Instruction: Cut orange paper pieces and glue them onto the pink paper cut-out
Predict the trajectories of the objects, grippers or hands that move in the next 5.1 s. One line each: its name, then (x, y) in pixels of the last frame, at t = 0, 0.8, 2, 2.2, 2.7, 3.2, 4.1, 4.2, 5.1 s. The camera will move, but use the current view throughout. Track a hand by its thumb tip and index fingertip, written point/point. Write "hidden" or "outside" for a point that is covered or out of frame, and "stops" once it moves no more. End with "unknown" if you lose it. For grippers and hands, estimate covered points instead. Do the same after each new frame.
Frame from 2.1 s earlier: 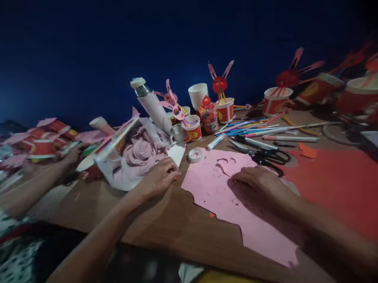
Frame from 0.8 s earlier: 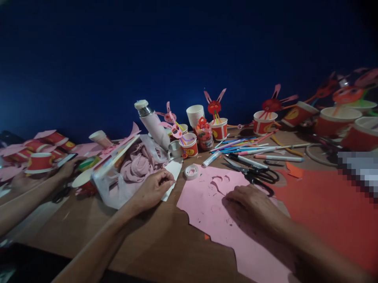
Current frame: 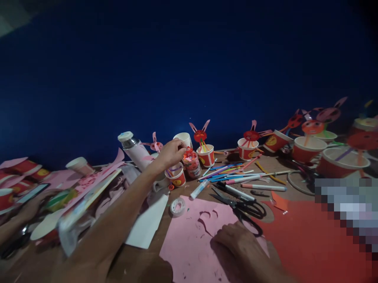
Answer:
left hand: (183, 149)/(186, 151) (185, 166)/(184, 169) outside outside outside (170, 170)/(172, 174) (183, 276)/outside outside outside
right hand: (220, 242)/(219, 248) (217, 241)/(214, 247) (219, 243)/(214, 246) (218, 243)/(214, 247) (218, 246)/(215, 252) (217, 244)/(219, 257) (216, 244)/(216, 250) (215, 243)/(216, 250) (219, 245)/(217, 254)

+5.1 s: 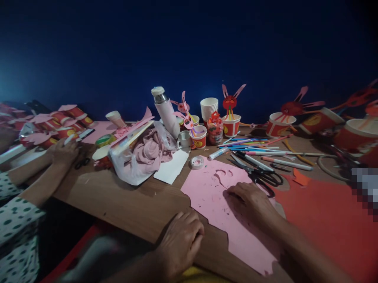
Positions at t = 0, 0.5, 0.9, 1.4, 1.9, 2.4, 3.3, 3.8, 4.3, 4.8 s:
small orange paper scrap: (202, 233) (202, 233) (202, 233) (202, 233) (202, 233) hidden hidden (200, 241) hidden hidden
left hand: (197, 233)/(201, 238) (196, 227)/(201, 230) (200, 235)/(202, 242) (200, 234)/(202, 239) (200, 238)/(202, 240) (200, 238)/(204, 242) (199, 240)/(202, 245) (196, 237)/(200, 240) (198, 241)/(200, 245) (192, 236)/(196, 241)

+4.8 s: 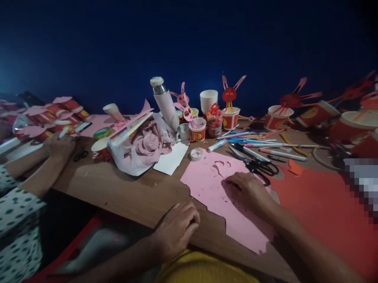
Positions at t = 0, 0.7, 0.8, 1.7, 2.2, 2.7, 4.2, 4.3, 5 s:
clear tape roll: (197, 154) (197, 154) (197, 154) (194, 157) (189, 177) stops
left hand: (192, 221)/(196, 225) (216, 107)/(218, 109) (215, 108)/(218, 110) (197, 160)/(200, 148) (203, 154)/(205, 156) (202, 156)/(204, 159) (215, 103)/(215, 105) (215, 103)/(215, 106) (187, 150)/(188, 153)

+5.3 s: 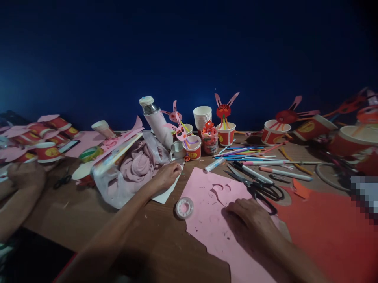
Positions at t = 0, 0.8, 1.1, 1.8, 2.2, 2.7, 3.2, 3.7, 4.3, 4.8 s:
left hand: (179, 170)/(180, 174) (183, 172)/(181, 174) (195, 168)/(199, 165) (202, 168)/(200, 163) unknown
right hand: (230, 210)/(231, 220) (230, 211)/(229, 219) (229, 210)/(230, 220) (231, 212)/(231, 222) (232, 211)/(230, 219) (232, 212)/(231, 220) (233, 215)/(232, 223) (233, 213)/(229, 214) (236, 210)/(231, 210) (225, 221)/(221, 220)

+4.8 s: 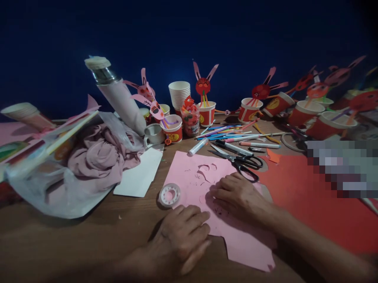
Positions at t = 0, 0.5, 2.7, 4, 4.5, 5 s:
left hand: (206, 238)/(210, 233) (212, 253)/(216, 234) (203, 232)/(210, 245) unknown
right hand: (215, 197)/(211, 198) (214, 204)/(210, 202) (212, 200)/(209, 202) (214, 215)/(211, 219) (217, 211)/(211, 212) (247, 160)/(243, 162)

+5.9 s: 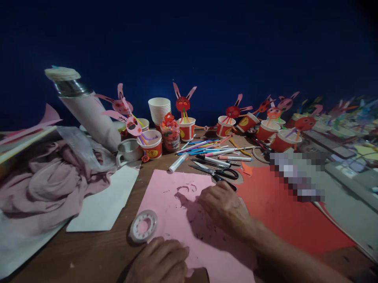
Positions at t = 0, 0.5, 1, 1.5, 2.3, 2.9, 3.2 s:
round pink paper cut-out: (200, 203) (218, 168) hidden hidden (201, 213) (203, 253) (206, 277)
left hand: (180, 262)/(187, 272) (179, 266)/(188, 274) (176, 257)/(184, 266) (160, 216)/(164, 223) (155, 206)/(155, 207) (162, 203)/(164, 208) (211, 189)/(209, 196)
right hand: (206, 197)/(204, 204) (231, 175)/(225, 173) (215, 202)/(213, 197) (215, 197)/(214, 200) (207, 202)/(201, 196) (202, 233)/(196, 241) (200, 262)/(191, 264)

